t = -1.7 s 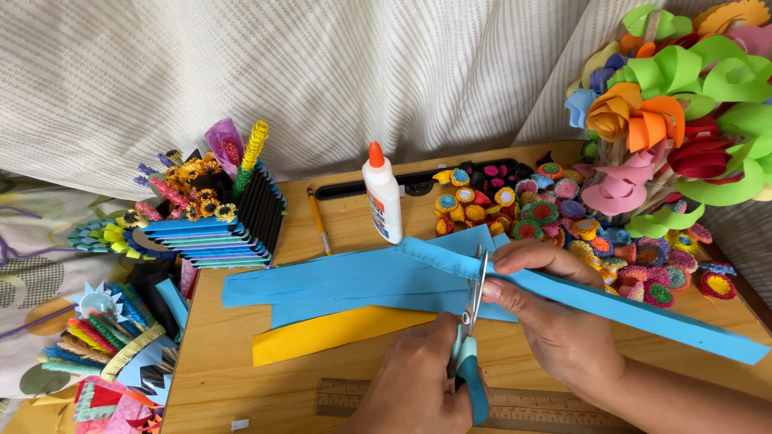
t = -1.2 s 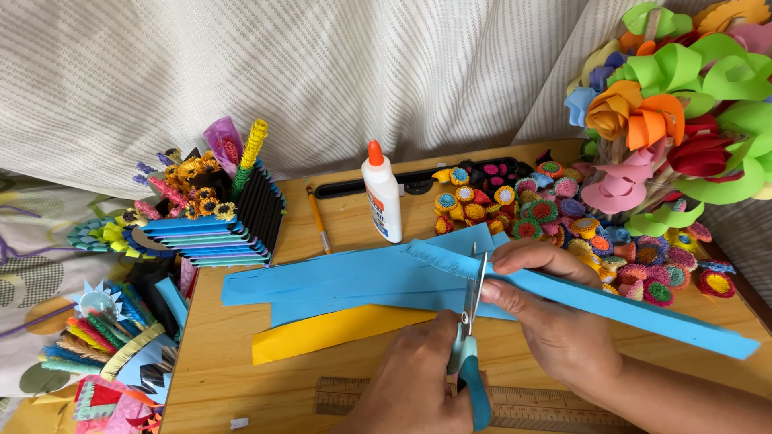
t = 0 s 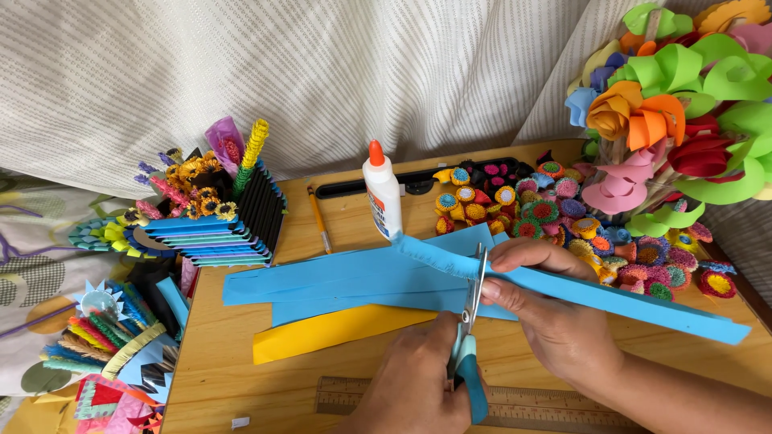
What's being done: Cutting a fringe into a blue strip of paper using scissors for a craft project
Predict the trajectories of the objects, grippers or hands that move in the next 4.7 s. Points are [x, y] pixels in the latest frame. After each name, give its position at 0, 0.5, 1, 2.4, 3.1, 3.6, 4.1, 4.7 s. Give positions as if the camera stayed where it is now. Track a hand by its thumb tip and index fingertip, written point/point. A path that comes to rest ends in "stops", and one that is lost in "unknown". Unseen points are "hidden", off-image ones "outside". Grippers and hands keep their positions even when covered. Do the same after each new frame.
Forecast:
left hand: [466, 382]/[464, 348] [463, 382]/[461, 355] [467, 376]/[457, 355] [463, 382]/[461, 349] [486, 392]/[464, 355] [486, 388]/[463, 354] [490, 394]/[466, 357] [470, 382]/[467, 346]

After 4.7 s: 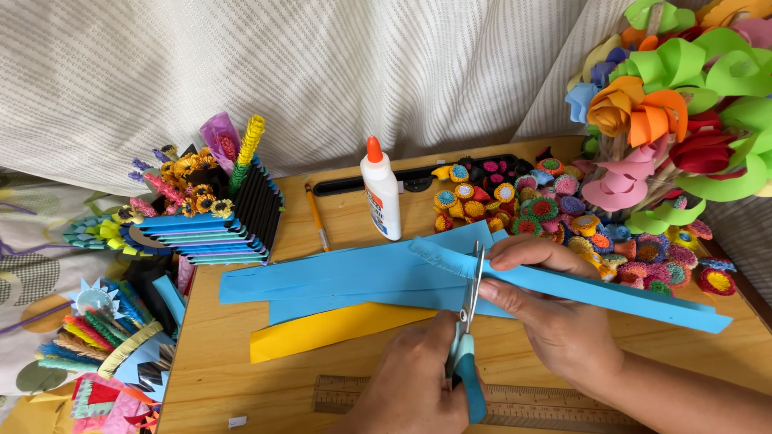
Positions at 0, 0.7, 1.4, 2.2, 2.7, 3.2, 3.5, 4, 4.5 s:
left hand: [469, 380]/[466, 344] [480, 391]/[474, 339] [487, 395]/[470, 354] [485, 392]/[471, 351] [479, 389]/[472, 334] [484, 388]/[471, 347] [470, 385]/[466, 341] stops

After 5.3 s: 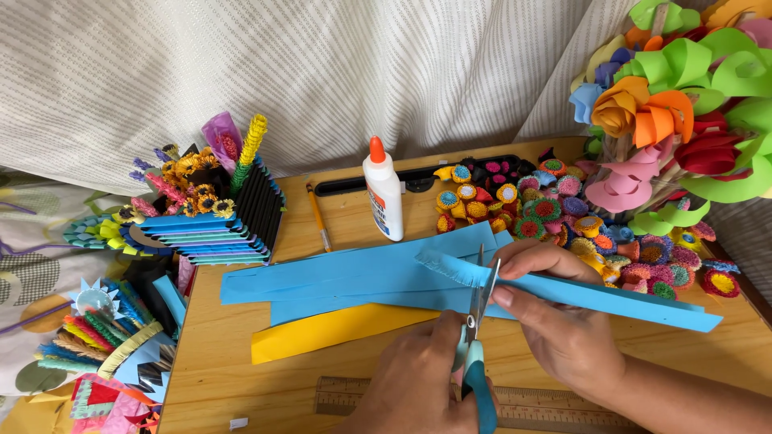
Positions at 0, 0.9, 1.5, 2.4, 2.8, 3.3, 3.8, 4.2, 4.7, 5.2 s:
left hand: [483, 394]/[469, 339] [487, 391]/[467, 340] [489, 393]/[467, 344] [495, 401]/[474, 349] [492, 394]/[474, 342] [489, 393]/[466, 354] [495, 395]/[470, 356] [487, 392]/[462, 355] [484, 386]/[466, 347] [496, 399]/[482, 347]

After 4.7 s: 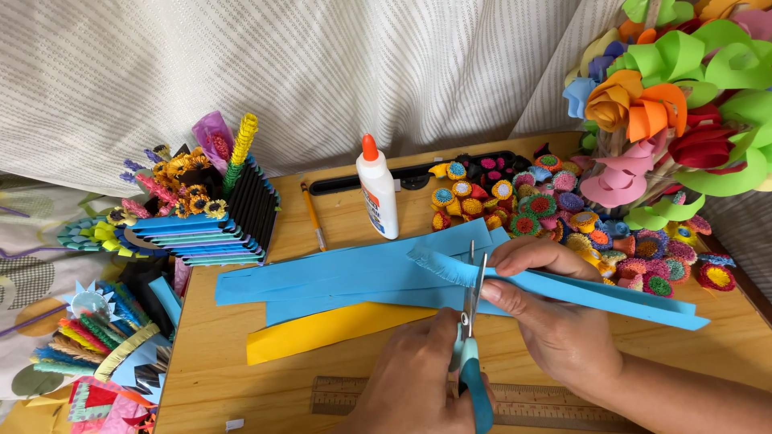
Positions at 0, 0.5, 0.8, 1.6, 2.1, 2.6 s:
left hand: [480, 384]/[462, 345] [491, 397]/[477, 345] [465, 377]/[462, 344] [481, 392]/[467, 341] [481, 387]/[464, 344] [469, 379]/[463, 343]

